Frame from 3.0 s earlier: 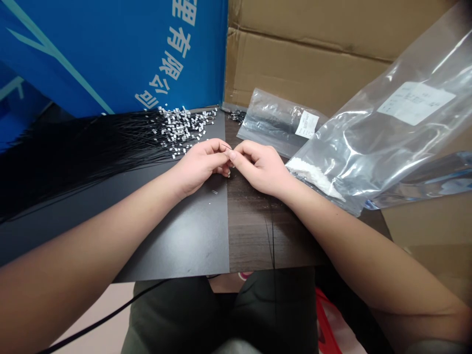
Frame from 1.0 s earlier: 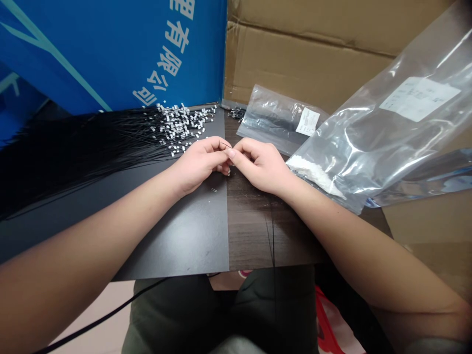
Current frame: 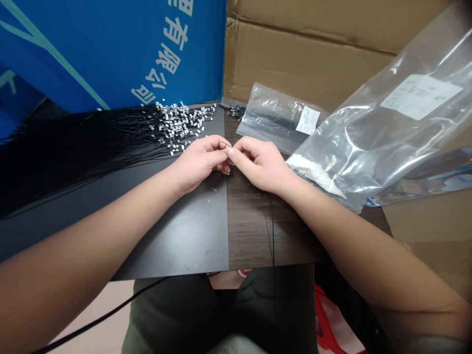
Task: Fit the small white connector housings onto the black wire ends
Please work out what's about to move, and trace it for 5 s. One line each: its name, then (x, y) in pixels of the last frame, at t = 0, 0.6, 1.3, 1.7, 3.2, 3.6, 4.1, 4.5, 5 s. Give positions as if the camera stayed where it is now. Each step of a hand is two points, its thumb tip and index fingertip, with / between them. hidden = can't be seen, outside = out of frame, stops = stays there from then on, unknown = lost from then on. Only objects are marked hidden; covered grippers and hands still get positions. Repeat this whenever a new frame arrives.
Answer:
left hand: (232, 158)/(232, 154) (233, 160)/(232, 155) (233, 160)/(232, 155) (234, 160)/(232, 156) (236, 158)/(231, 157) (235, 150)/(226, 153) (238, 150)/(228, 154) (238, 153)/(228, 156) (235, 148)/(227, 151)
right hand: (222, 152)/(235, 164) (221, 152)/(236, 165) (222, 151)/(235, 164) (224, 151)/(237, 164) (223, 151)/(236, 164) (230, 151)/(239, 164) stops

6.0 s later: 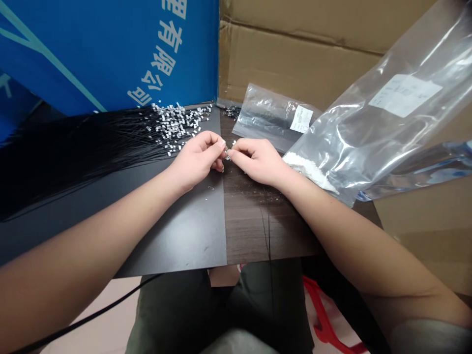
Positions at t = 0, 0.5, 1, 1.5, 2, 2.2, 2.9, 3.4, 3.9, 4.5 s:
left hand: (228, 145)/(222, 150) (223, 147)/(220, 149) (222, 146)/(219, 149) (225, 152)/(223, 154) (233, 152)/(224, 156) (235, 153)/(225, 156) (224, 143)/(217, 146) (228, 146)/(220, 148) (230, 146)/(220, 147) (233, 149)/(224, 150)
right hand: (230, 153)/(237, 165) (227, 150)/(230, 160) (230, 129)/(229, 141) (224, 152)/(228, 165) (219, 161)/(223, 171) (218, 163)/(224, 172) (231, 131)/(225, 143) (227, 138)/(230, 145) (229, 140)/(234, 146) (229, 144)/(232, 149)

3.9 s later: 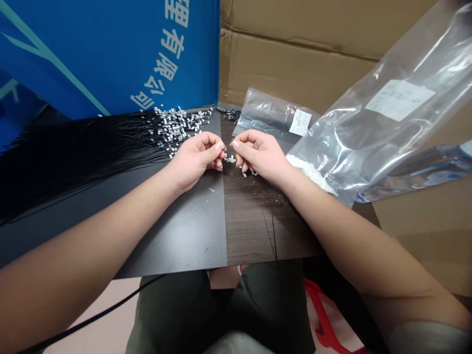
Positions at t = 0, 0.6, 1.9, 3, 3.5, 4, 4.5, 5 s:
thin black wire: (272, 210) (273, 211) (260, 210) (265, 211) stops
left hand: (230, 149)/(221, 149) (233, 151)/(225, 152) (232, 149)/(223, 151) (235, 153)/(227, 157) (241, 152)/(226, 157) (232, 146)/(219, 148) (236, 148)/(222, 150) (230, 151)/(224, 152)
right hand: (230, 142)/(234, 148) (229, 146)/(232, 152) (230, 144)/(234, 147) (227, 148)/(227, 155) (226, 150)/(225, 156) (228, 150)/(227, 157) (230, 154)/(227, 159) (231, 155)/(231, 164)

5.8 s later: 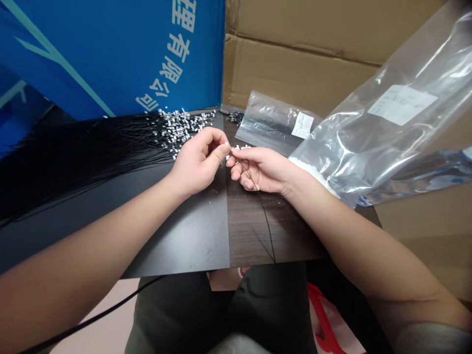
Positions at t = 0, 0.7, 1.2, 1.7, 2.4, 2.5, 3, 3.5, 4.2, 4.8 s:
small white connector housing: hidden (221, 138) (225, 145) (227, 146) hidden hidden hidden hidden hidden hidden

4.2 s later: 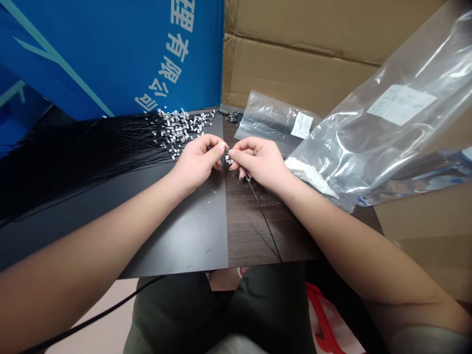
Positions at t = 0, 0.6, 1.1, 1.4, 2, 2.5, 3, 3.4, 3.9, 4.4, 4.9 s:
thin black wire: (261, 211) (264, 211) (264, 212) (264, 212) (266, 212) (268, 211) (269, 211) stops

